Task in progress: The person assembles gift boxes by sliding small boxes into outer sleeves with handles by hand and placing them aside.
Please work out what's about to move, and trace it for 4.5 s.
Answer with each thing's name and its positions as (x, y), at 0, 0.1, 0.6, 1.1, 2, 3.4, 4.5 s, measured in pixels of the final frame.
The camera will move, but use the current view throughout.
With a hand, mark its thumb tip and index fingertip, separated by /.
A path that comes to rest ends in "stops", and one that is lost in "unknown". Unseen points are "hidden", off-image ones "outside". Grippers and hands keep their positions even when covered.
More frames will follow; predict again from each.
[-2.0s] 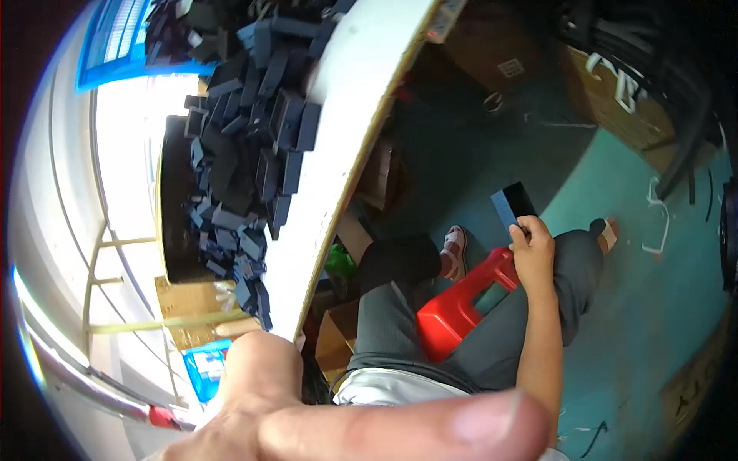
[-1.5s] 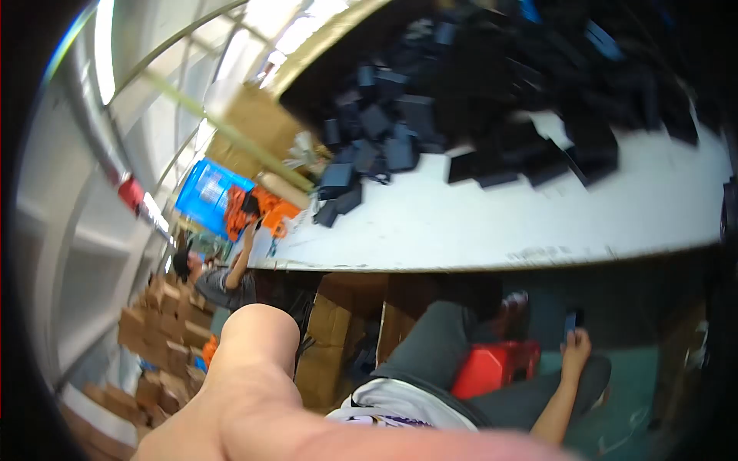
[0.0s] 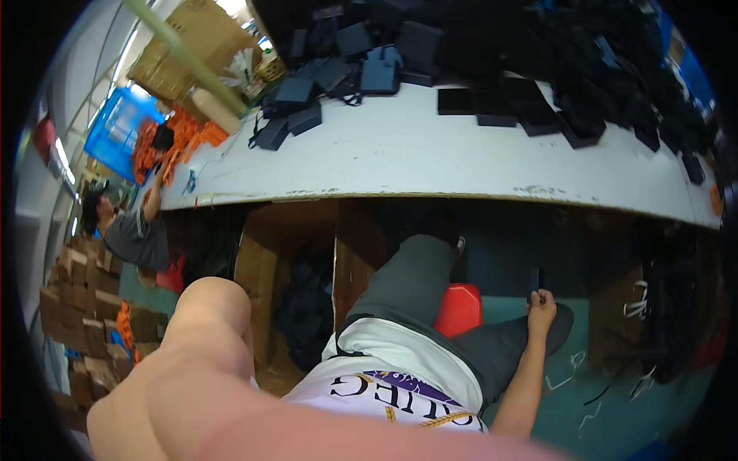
small navy box tray with black lining: (536, 282) (537, 283) (546, 296) (547, 300) (547, 323) hidden (574, 328)
large brown cardboard box: (609, 214) (609, 214) (609, 214) (609, 214) (609, 214) (609, 214) (600, 236)
right hand: (533, 294)/(535, 292) (532, 295)/(535, 293) (552, 309)/(551, 308) (567, 315)/(565, 313) (594, 324)/(598, 323) (534, 351)/(527, 353) (607, 336)/(611, 338)

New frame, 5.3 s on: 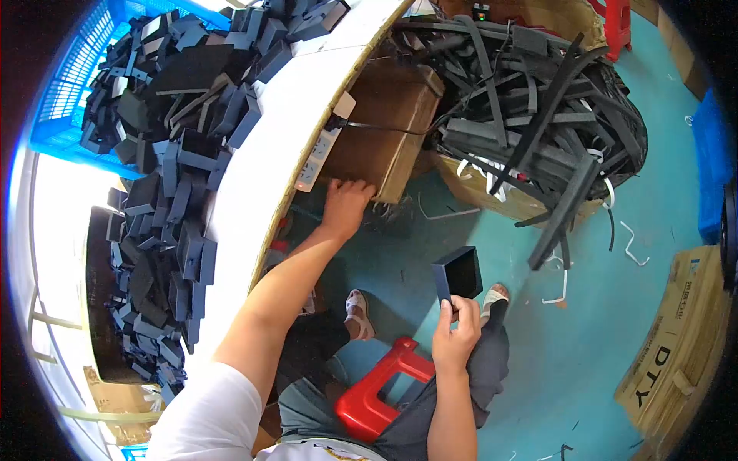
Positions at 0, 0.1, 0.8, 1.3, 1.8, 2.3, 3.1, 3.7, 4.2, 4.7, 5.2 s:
small navy box tray with black lining: (458, 275) (456, 277) (442, 293) (430, 251) (209, 264) (209, 264) (194, 273) (209, 362) (193, 371) stops
red plastic stool: (381, 392) (381, 392) (381, 392) (381, 392) (386, 390) (369, 396) (342, 399) stops
blue sleeve with ribbon handles: hidden hidden hidden hidden hidden (171, 353) (171, 353) (170, 352) (192, 385) (223, 415) (215, 413)
left hand: (361, 199)/(368, 192) (360, 179)/(365, 173) (370, 161)/(371, 147) (390, 281)/(386, 257) (357, 401)/(365, 391) (317, 436)/(322, 428) (215, 419)/(209, 416) (175, 376)/(162, 375) (194, 402)/(162, 397) (195, 408)/(194, 402) (216, 431)/(206, 431)
right hand: (444, 305)/(450, 300) (442, 303)/(448, 298) (437, 302)/(443, 296) (417, 267)/(418, 257) (362, 247)/(360, 233) (330, 379)/(330, 373) (180, 314)/(172, 309) (208, 382)/(200, 383) (204, 413)/(191, 409) (220, 430)/(204, 420) (198, 404)/(183, 397)

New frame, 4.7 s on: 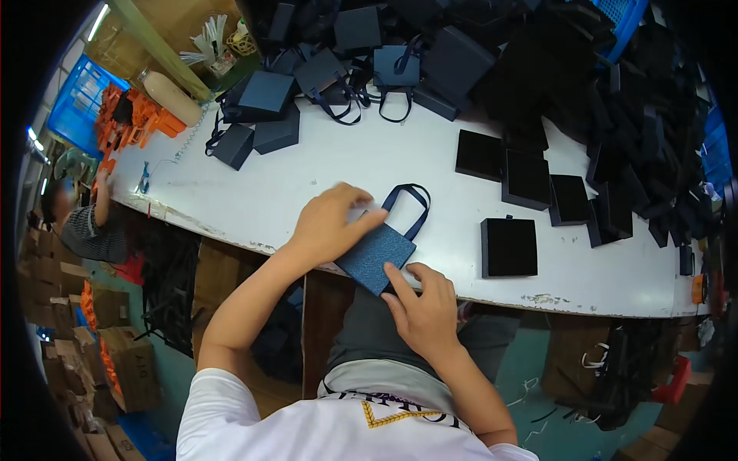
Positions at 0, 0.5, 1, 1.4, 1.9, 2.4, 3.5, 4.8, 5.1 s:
small navy box tray with black lining: (509, 248) (509, 248) (480, 242) (433, 197) (420, 217) (411, 231) hidden hidden hidden
blue sleeve with ribbon handles: (376, 256) (383, 253) (379, 255) (382, 248) (373, 236) (389, 247) hidden hidden hidden
blue sleeve with ribbon handles: (321, 73) (321, 73) (321, 73) (321, 73) (321, 73) (321, 73) (327, 68) (389, 200) (389, 202)
small navy box tray with black lining: (526, 180) (526, 180) (526, 180) (526, 180) (526, 180) (526, 180) (526, 180) (515, 205) (518, 227)
left hand: (375, 220)/(370, 200) (391, 299)/(369, 280) (372, 290)/(344, 279) (381, 278)/(353, 276) (368, 264)/(346, 245) (384, 276)/(370, 246) (310, 87)/(332, 62) (363, 205)/(381, 206) (379, 212)/(390, 186)
right hand: (389, 298)/(390, 267) (470, 283)/(474, 255) (506, 230)/(504, 231) (459, 191)/(463, 177) (443, 206)/(442, 184) (406, 223)/(415, 203) (432, 218)/(423, 214) (507, 238)/(510, 226) (530, 267)/(530, 257)

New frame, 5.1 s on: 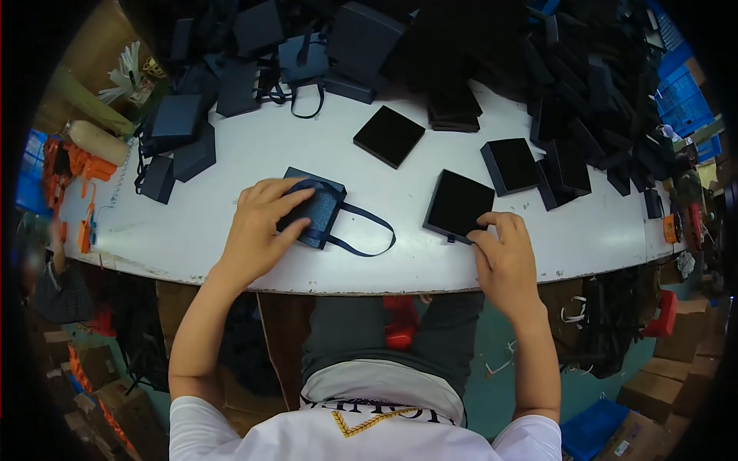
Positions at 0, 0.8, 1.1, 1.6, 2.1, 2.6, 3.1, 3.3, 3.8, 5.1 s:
blue sleeve with ribbon handles: (311, 207) (317, 229) (309, 229) (315, 242) (215, 310) hidden hidden hidden hidden hidden
small navy box tray with black lining: (459, 206) (388, 205) (364, 197) (369, 241) hidden hidden hidden hidden hidden hidden
blue sleeve with ribbon handles: (157, 179) (157, 179) (157, 179) (157, 179) (157, 179) (157, 173) (252, 274) (300, 269) (313, 267) (315, 252)
small navy box tray with black lining: (510, 166) (510, 166) (510, 166) (510, 166) (510, 166) (510, 166) (510, 166) (510, 166) (510, 166) (452, 231)
left hand: (300, 223)/(306, 192) (312, 273)/(288, 186) (310, 273)/(272, 183) (322, 279)/(298, 196) (246, 335)/(196, 310) (171, 182)/(141, 182) (263, 304)/(200, 240) (296, 292)/(267, 212) (329, 301)/(299, 265) (324, 291)/(298, 283)
right hand: (479, 249)/(476, 238) (398, 244)/(406, 159) (377, 232)/(366, 156) (369, 267)/(353, 183) (279, 277)/(281, 201) (305, 257)/(309, 200) (285, 301)/(280, 237) (314, 292)/(332, 233) (370, 265)/(375, 225) (460, 267)/(461, 197)

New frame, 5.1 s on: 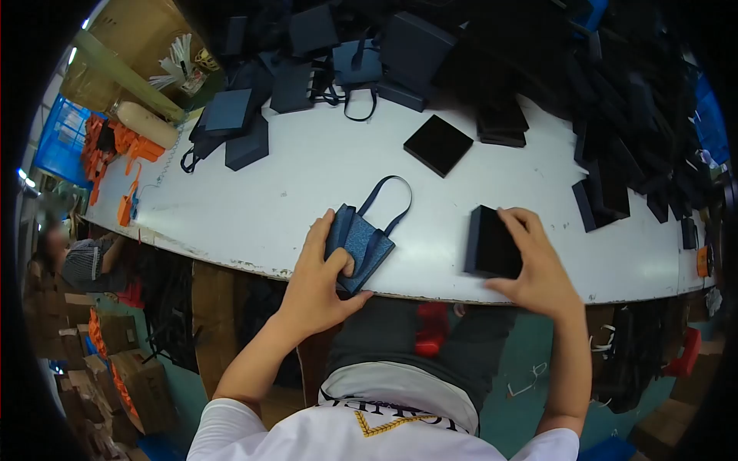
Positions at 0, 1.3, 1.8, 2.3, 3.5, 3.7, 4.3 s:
small navy box tray with black lining: (438, 145) (438, 145) (444, 163) (492, 176) stops
blue sleeve with ribbon handles: (357, 249) (289, 299) hidden hidden hidden hidden hidden
blue sleeve with ribbon handles: (228, 111) (228, 111) (228, 111) (266, 141) (372, 219) (372, 226) (355, 232)
small navy box tray with black lining: (609, 194) (609, 194) (609, 194) (609, 194) (609, 194) (609, 194) (444, 211)
left hand: (361, 288)/(337, 277) (311, 331)/(277, 308) (231, 145)/(194, 126) (269, 176)/(257, 144) (362, 257)/(340, 242) (367, 264)/(341, 244) (349, 272)/(319, 250)
right hand: (496, 279)/(504, 209) (339, 266)/(335, 198) (435, 184)/(436, 151) (436, 232)/(444, 188) (396, 274)/(388, 250) (443, 251)/(442, 234) (455, 244)/(473, 163)

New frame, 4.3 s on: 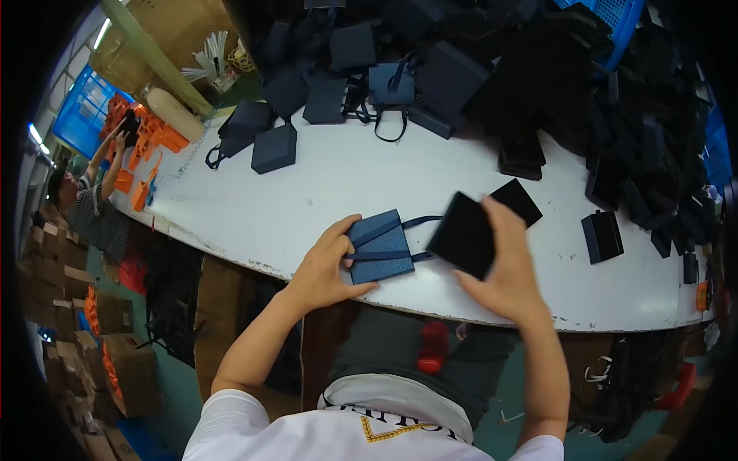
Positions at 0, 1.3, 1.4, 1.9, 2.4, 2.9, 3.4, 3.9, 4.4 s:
blue sleeve with ribbon handles: (378, 247) (370, 262) (370, 263) (379, 254) stops
left hand: (368, 284)/(343, 260) (388, 295)/(368, 265) (388, 293)/(365, 265) (389, 278)/(355, 265) (389, 284)/(363, 265) (385, 278)/(359, 265) (389, 280)/(362, 265) stops
right hand: (471, 266)/(496, 194) (361, 270)/(382, 204) (367, 262)/(385, 203) (395, 238)/(399, 206) (373, 271)/(366, 228) (369, 280)/(361, 246) (343, 319)/(321, 289) (105, 422)/(94, 417) (107, 197)/(91, 299)

